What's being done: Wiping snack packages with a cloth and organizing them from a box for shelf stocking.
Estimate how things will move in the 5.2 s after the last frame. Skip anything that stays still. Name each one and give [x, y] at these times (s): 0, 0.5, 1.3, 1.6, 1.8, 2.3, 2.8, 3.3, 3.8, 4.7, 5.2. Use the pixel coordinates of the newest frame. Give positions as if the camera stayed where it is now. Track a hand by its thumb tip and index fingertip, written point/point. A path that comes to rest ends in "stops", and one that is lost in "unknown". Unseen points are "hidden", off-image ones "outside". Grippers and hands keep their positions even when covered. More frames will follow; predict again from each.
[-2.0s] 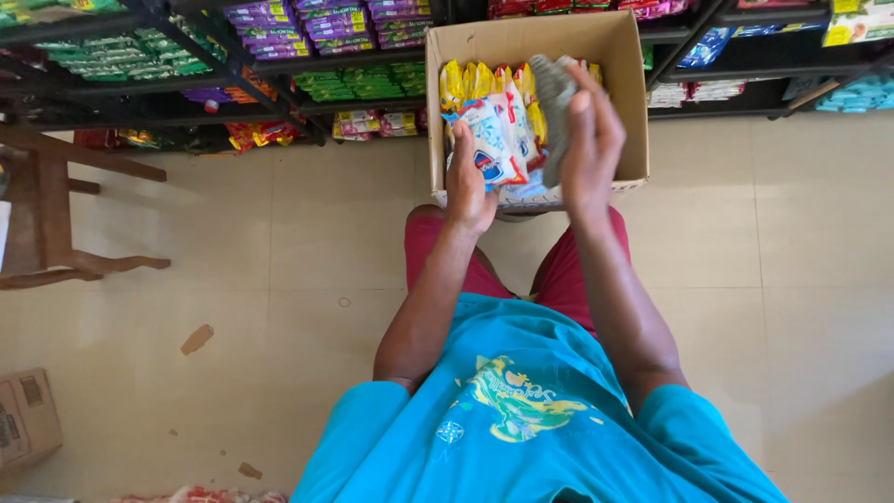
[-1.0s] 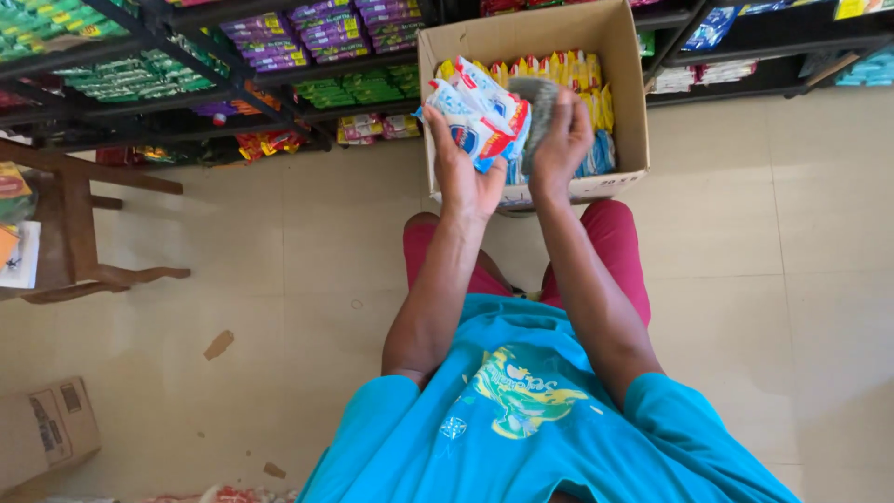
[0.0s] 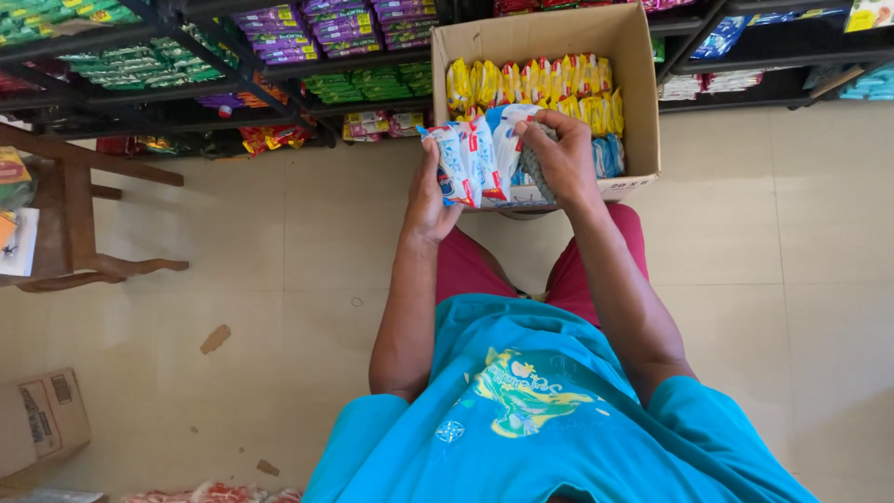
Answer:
bunch of white and blue packets: [478, 159] [479, 168] [467, 162] [448, 152] [449, 153] [470, 182] [473, 159] [486, 178] [488, 181] [478, 187] [488, 202]
grey cloth: [538, 168] [529, 159] [541, 165] [546, 180] [550, 188] [559, 208] [569, 228] [566, 195] [564, 181] [518, 139] [516, 170]
left hand: [422, 141]/[459, 130] [430, 154]/[475, 143] [405, 141]/[466, 131] [376, 133]/[437, 118] [382, 136]/[440, 133] [416, 166]/[466, 157] [412, 153]/[455, 133] [422, 166]/[469, 147] [418, 171]/[467, 154] [418, 178]/[488, 155] [435, 180]/[503, 163]
right hand: [515, 128]/[520, 135] [509, 131]/[511, 130] [509, 182]/[524, 136] [519, 167]/[515, 164] [543, 168]/[539, 174] [522, 192]/[527, 205] [553, 211]/[552, 203] [552, 155]/[551, 146] [529, 190]/[550, 141] [499, 191]/[490, 159] [511, 176]/[509, 136]

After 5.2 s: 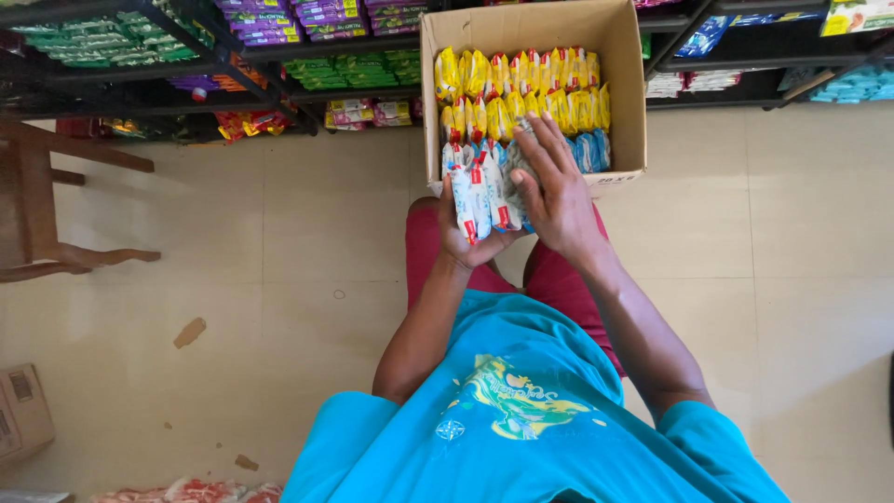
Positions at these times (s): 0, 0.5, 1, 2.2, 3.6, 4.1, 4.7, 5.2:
bunch of white and blue packets: [487, 197] [480, 181] [495, 183] [455, 159] [462, 143] [486, 170] [488, 178] [495, 179]
grey cloth: [520, 165] [505, 155] [522, 150] [458, 140] [467, 137] [534, 135] [522, 150] [540, 153]
left hand: [435, 174]/[503, 157] [431, 160]/[494, 147] [452, 172]/[500, 149] [415, 147]/[459, 120] [416, 147]/[459, 124] [437, 164]/[483, 139] [444, 169]/[488, 153] [448, 165]/[493, 151]
right hand: [514, 171]/[513, 129] [490, 182]/[490, 128] [512, 168]/[509, 133] [447, 180]/[438, 111] [466, 160]/[453, 142] [545, 107]/[533, 91] [515, 142]/[511, 111] [546, 123]/[535, 110]

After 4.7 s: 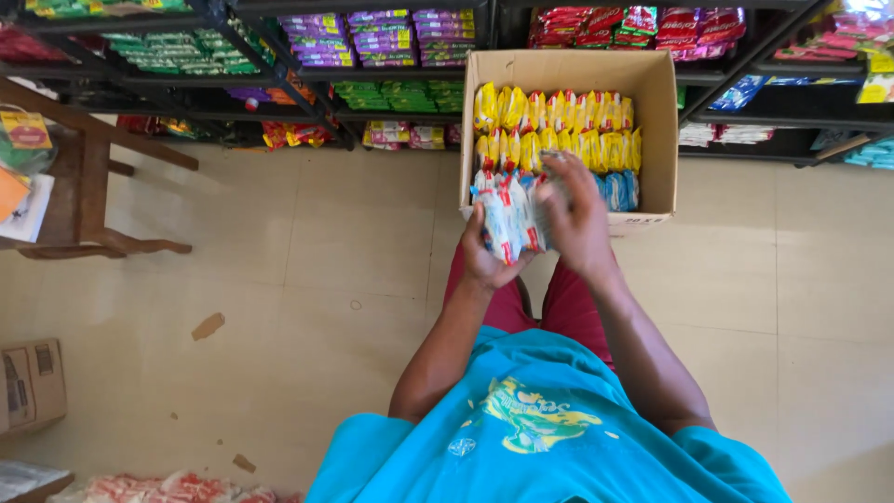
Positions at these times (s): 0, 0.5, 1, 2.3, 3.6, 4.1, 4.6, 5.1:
bunch of white and blue packets: [513, 218] [519, 219] [519, 221] [598, 181] [742, 174] [728, 162] [675, 195] [582, 232]
grey cloth: [548, 196] [565, 200] [567, 199] hidden hidden hidden hidden [577, 188]
flattened cardboard piece: hidden hidden hidden hidden hidden [539, 315] [539, 282] [530, 288]
left hand: [472, 205]/[515, 194] [476, 203]/[519, 193] [479, 201]/[527, 192] outside unknown
right hand: [542, 188]/[540, 160] [572, 173]/[564, 160] [549, 194]/[552, 168] [650, 163]/[602, 148] [802, 169]/[753, 140] [809, 156]/[745, 125] [741, 184]/[684, 180] [619, 228]/[593, 205]

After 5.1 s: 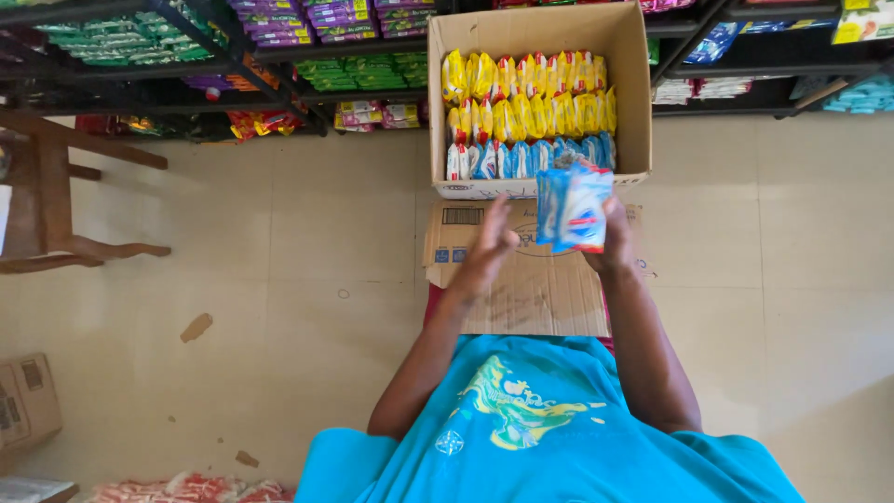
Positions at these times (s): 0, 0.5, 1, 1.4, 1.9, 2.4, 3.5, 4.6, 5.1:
bunch of white and blue packets: [574, 208] [515, 221] [511, 223] [512, 217] [490, 220] [490, 222] [512, 228] [518, 236] [512, 232]
grey cloth: [567, 162] [538, 196] [522, 204] [500, 196] [530, 204] [535, 206] [581, 184] [527, 195] [520, 191]
left hand: [511, 234]/[494, 193] [489, 218]/[528, 209] [494, 235]/[524, 216] [493, 228]/[517, 210] [459, 222]/[500, 196] [452, 220]/[506, 191] [456, 222]/[509, 192] [498, 225]/[530, 217] [496, 223]/[524, 214]
right hand: [613, 202]/[585, 178] [525, 216]/[528, 184] [508, 232]/[509, 195] [502, 223]/[495, 203] [516, 210]/[527, 174] [514, 216]/[526, 185] [571, 183]/[581, 163] [522, 197]/[511, 175] [509, 207]/[512, 175]

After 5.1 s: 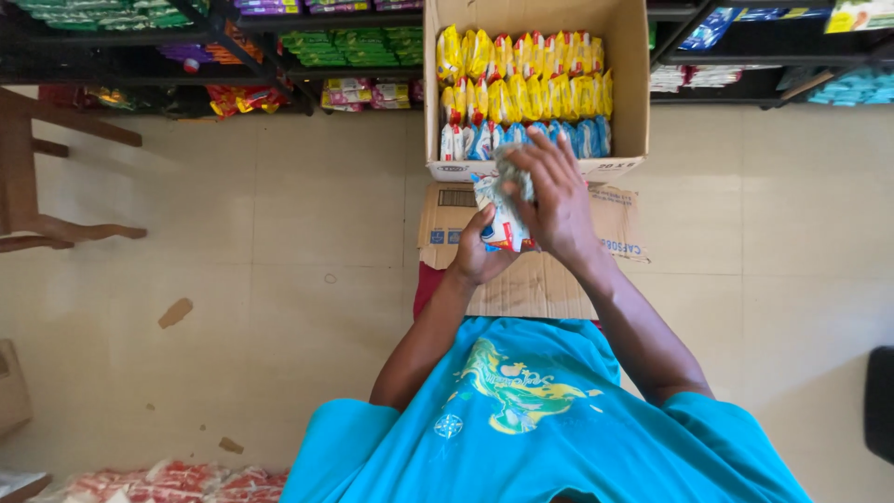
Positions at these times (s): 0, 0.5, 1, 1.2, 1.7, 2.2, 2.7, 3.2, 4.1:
bunch of white and blue packets: [503, 214] [482, 193] [489, 194] [488, 198] [484, 194] [510, 209] [528, 194] [530, 193] [487, 200]
grey cloth: [513, 170] [521, 190] [545, 171] [543, 192] [533, 192] [554, 169] [495, 203] [488, 204] [540, 191]
left hand: [486, 205]/[515, 195] [445, 191]/[484, 165] [444, 190]/[493, 157] [449, 192]/[496, 159] [446, 190]/[491, 157] [475, 205]/[516, 181] [479, 198]/[506, 195] [475, 196]/[505, 195] [433, 189]/[490, 161]
right hand: [501, 187]/[504, 153] [504, 217]/[511, 178] [536, 181]/[537, 150] [535, 191]/[537, 159] [525, 205]/[527, 163] [552, 158]/[544, 131] [493, 227]/[482, 199] [504, 223]/[477, 204] [526, 191]/[522, 175]

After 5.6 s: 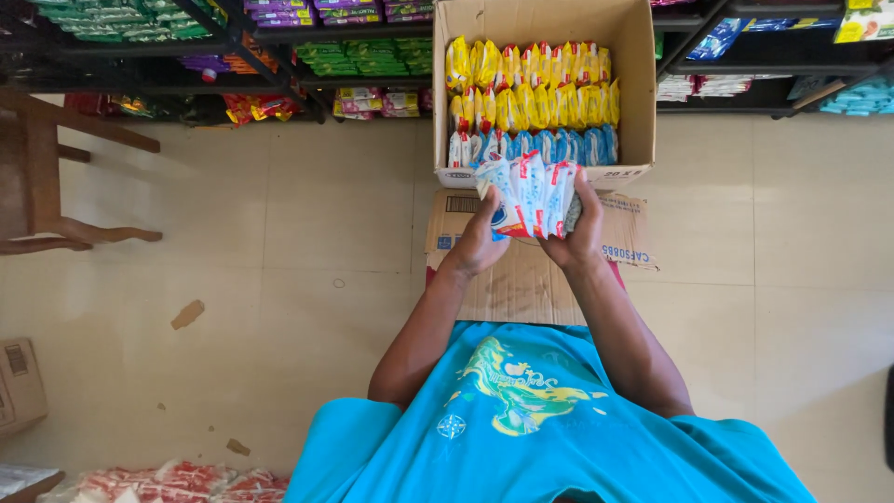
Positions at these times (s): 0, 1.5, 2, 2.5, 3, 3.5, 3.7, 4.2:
bunch of white and blue packets: [528, 197] [524, 202] [489, 211] [487, 211] [494, 218] [488, 219] [485, 224] [478, 208]
grey cloth: [573, 210] [567, 187] [523, 191] [519, 202] [513, 180] [496, 193] [494, 186] [497, 202]
left hand: [487, 191]/[520, 175] [513, 201]/[487, 164] [438, 185]/[496, 174] [434, 182]/[510, 169] [452, 183]/[513, 178] [444, 183]/[508, 173] [445, 184]/[510, 172] [433, 180]/[512, 160]
right hand: [585, 168]/[560, 171] [550, 178]/[555, 163] [509, 206]/[509, 169] [513, 207]/[503, 173] [503, 200]/[499, 159] [492, 220]/[479, 204] [481, 238]/[469, 214] [499, 245]/[487, 215]

